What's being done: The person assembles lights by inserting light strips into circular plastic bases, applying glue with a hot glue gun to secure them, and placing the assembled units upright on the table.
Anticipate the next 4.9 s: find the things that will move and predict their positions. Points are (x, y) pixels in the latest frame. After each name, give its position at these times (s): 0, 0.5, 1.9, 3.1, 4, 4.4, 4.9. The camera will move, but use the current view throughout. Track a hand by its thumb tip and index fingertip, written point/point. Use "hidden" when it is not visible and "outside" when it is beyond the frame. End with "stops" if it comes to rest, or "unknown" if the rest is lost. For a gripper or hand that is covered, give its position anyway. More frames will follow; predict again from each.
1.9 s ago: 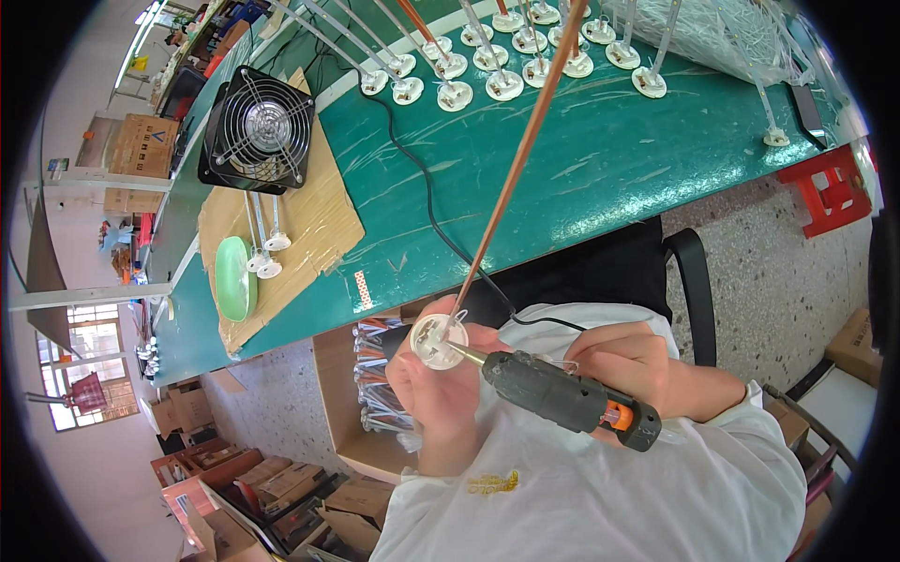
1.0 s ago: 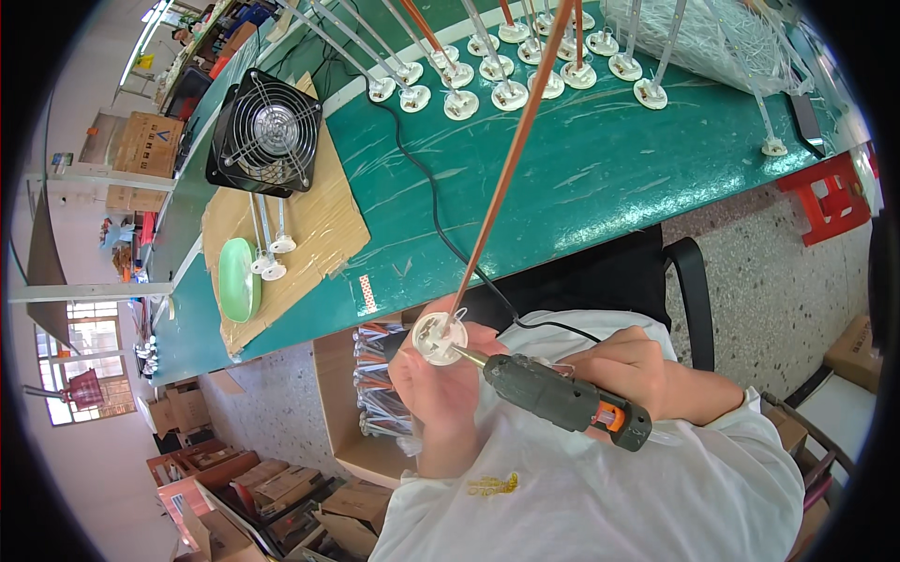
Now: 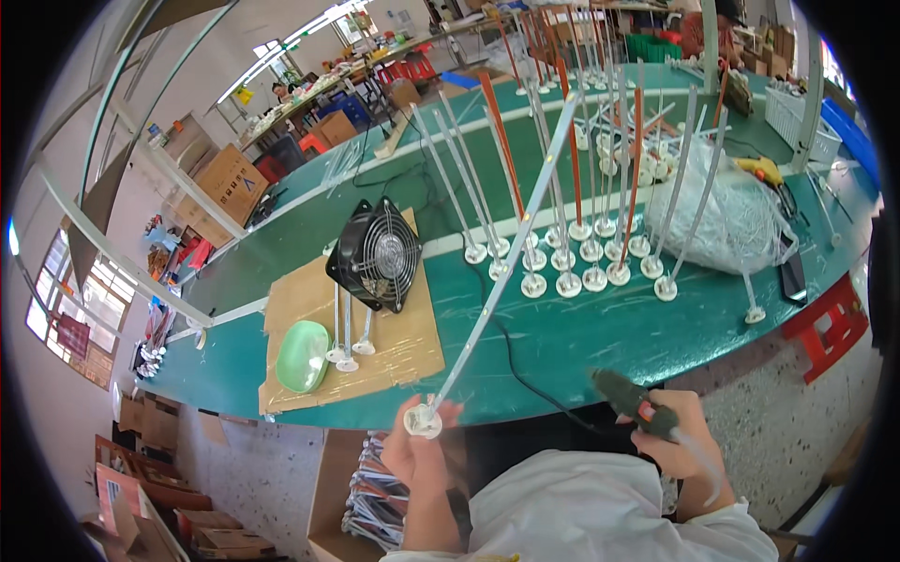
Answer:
dark green hot glue gun: (636, 403) (614, 343) stops
LED strip with round white base: (506, 274) (599, 317) (730, 261) (431, 204) (441, 250) stops
LED strip with round white base: (744, 270) (744, 270) (744, 270) (744, 270) (728, 233) (774, 312) (702, 346)
left hand: (414, 433)/(413, 394) (461, 434)/(467, 396) (443, 381)/(435, 372) (451, 389)/(440, 380) (410, 383)/(415, 377) (574, 454)/(573, 415) (593, 462)/(580, 417)
right hand: (634, 430)/(632, 417) (618, 375)/(635, 337) (657, 301)/(659, 289) (449, 252)/(462, 246) (740, 281)/(748, 278) (718, 354)/(720, 359) (635, 404)/(636, 398)

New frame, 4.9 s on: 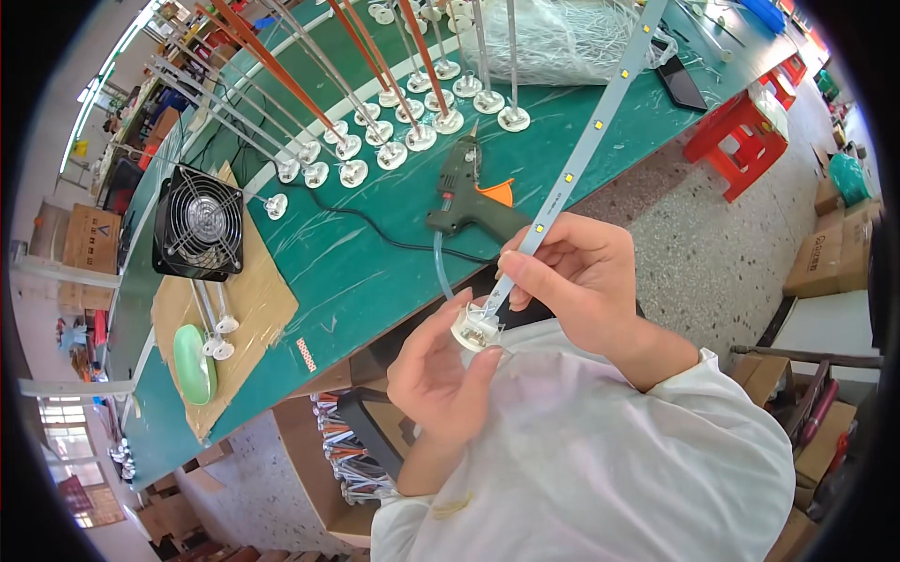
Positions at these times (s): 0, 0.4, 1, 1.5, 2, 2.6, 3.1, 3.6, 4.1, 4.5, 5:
dark green hot glue gun: (467, 197) (467, 197) (467, 197) (467, 197) (467, 197) (467, 197) (536, 234) (506, 337) (494, 355) stops
LED strip with round white base: (578, 162) (574, 165) (565, 168) (438, 178) (471, 204) (424, 200) (379, 198) (381, 199) (383, 206) (385, 205) (395, 212)
left hand: (496, 351)/(450, 302) (494, 354)/(444, 308) (482, 352)/(436, 313) (426, 360)/(371, 335) (451, 367)/(391, 335) (417, 364)/(365, 338) (394, 364)/(340, 340) (410, 369)/(344, 347) (419, 364)/(352, 345) (418, 358)/(357, 340) (420, 359)/(361, 336)
right hand: (507, 262)/(506, 253) (495, 295)/(494, 290) (480, 307)/(482, 296) (494, 233)/(501, 180) (455, 342)/(435, 326) (520, 237)/(508, 187) (560, 265)/(545, 223) (538, 383)/(482, 341) (521, 395)/(505, 375) (518, 391)/(499, 366) (523, 385)/(501, 357)

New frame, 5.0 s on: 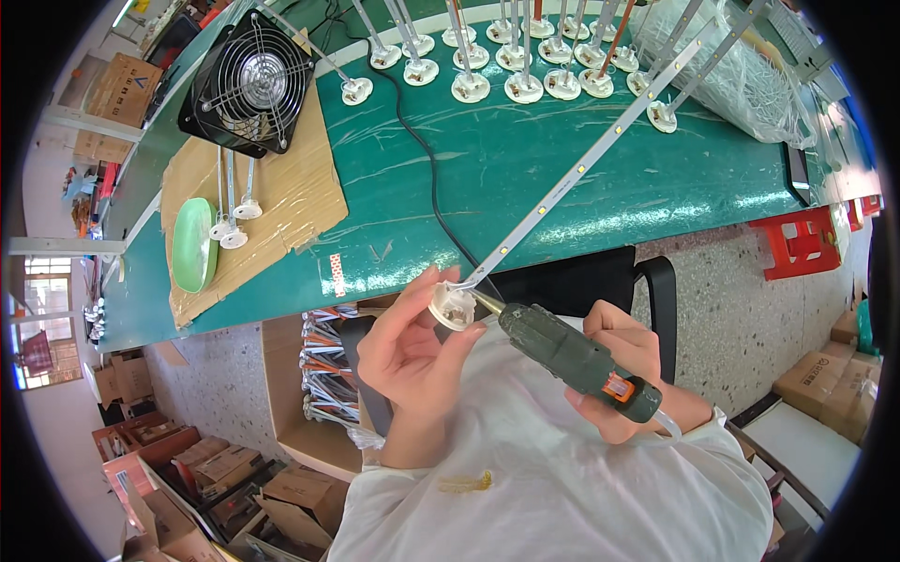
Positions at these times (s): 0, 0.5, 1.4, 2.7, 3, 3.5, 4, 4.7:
dark green hot glue gun: (571, 357) (571, 359) (566, 369) (563, 366) (557, 370) (560, 371) (565, 361) (678, 269)
LED strip with round white base: (581, 169) (598, 169) (587, 176) (548, 169) (565, 158) (627, 177) (641, 266) (532, 144)
left hand: (480, 329)/(428, 283) (482, 330)/(428, 287) (429, 327)/(419, 273) (385, 310)/(435, 273) (388, 305)/(437, 269) (393, 307)/(437, 271) (419, 310)/(435, 275) (343, 253)/(374, 219)
right hand: (575, 394)/(571, 360) (580, 399)/(587, 370) (575, 402)/(572, 369) (572, 399)/(572, 373) (570, 400)/(573, 378) (566, 399)/(572, 377) (587, 397)/(585, 375) (661, 313)/(668, 282)

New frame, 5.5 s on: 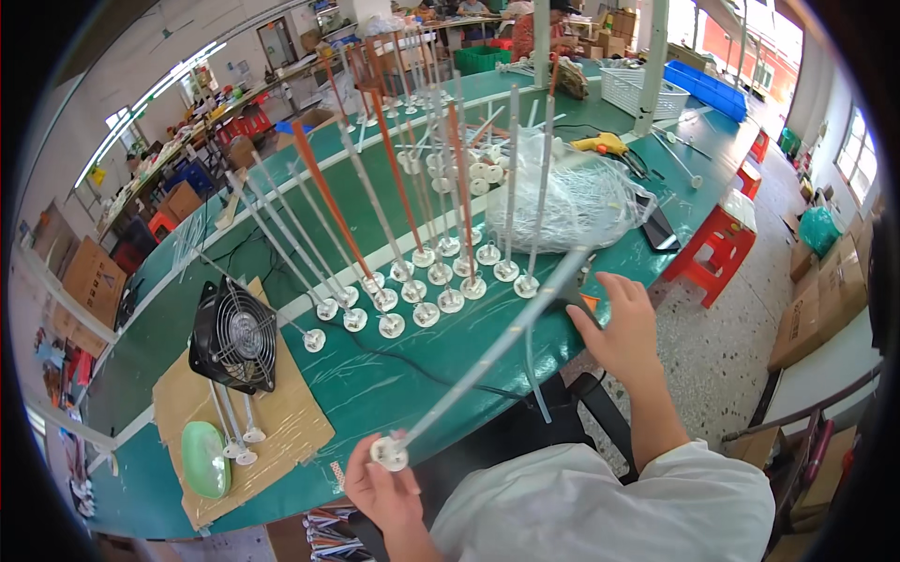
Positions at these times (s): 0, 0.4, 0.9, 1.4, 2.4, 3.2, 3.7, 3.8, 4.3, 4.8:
LED strip with round white base: (492, 354) (562, 305) (566, 309) (565, 259) (333, 262) (435, 331) (435, 331) (435, 331) (426, 337) (420, 347)
left hand: (369, 461)/(375, 433) (424, 428)/(418, 399) (450, 425)/(430, 391) (292, 507)/(278, 501) (266, 533)/(234, 537) (295, 519)/(273, 514) (363, 382)/(330, 348) (364, 382)/(333, 344) (461, 489)/(459, 480) (477, 495)/(475, 489)
right hand: (578, 309)/(601, 276) (489, 368)/(482, 357) (480, 359)/(475, 362) (482, 311)/(480, 312) (326, 357)/(338, 355) (348, 422)/(338, 388) (593, 326)/(594, 330) (593, 320)/(595, 320) (513, 322)/(506, 312) (513, 318)/(508, 314)

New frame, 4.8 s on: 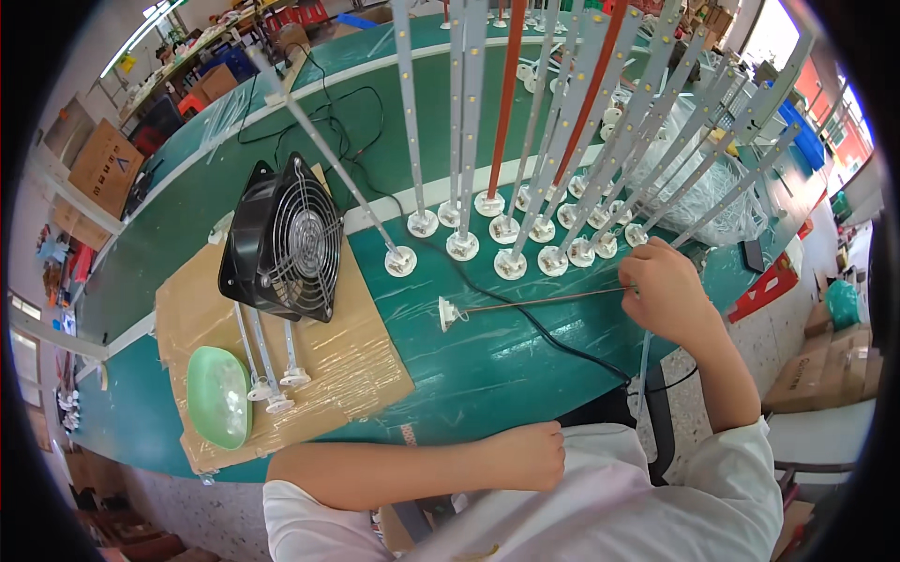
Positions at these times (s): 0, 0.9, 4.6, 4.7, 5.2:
LED strip with round white base: (546, 301) (426, 203) (368, 181) stops
left hand: (536, 465)/(536, 459) (533, 455)/(528, 453) (535, 476)/(534, 469) (538, 478)/(539, 472) (573, 509)/(558, 494)
right hand: (636, 291)/(633, 285) (386, 115)/(385, 92) (753, 259)/(744, 268) (754, 258)/(746, 267) (763, 248)/(758, 254)

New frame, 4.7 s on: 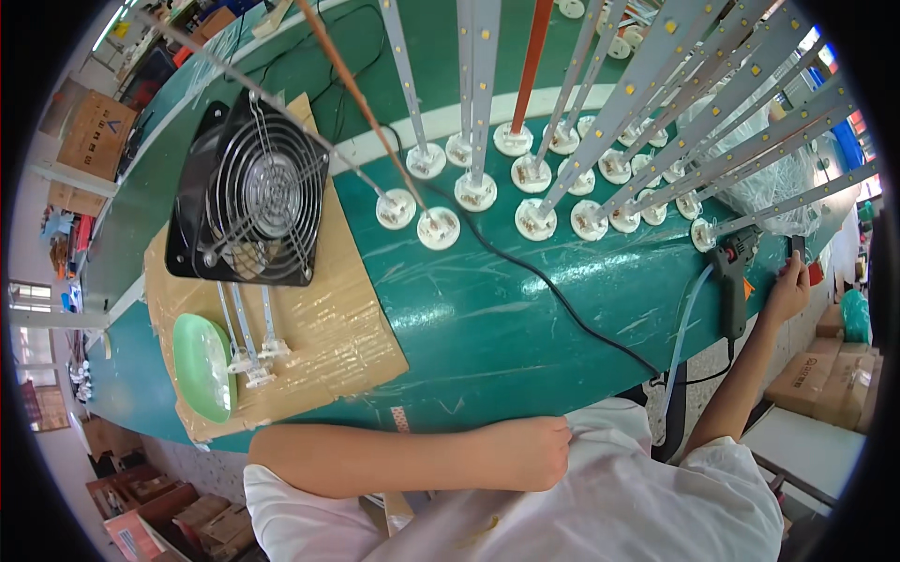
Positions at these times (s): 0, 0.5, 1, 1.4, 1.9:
left hand: (542, 464)/(544, 458) (571, 557)/(559, 539) outside outside (573, 450)/(542, 455)

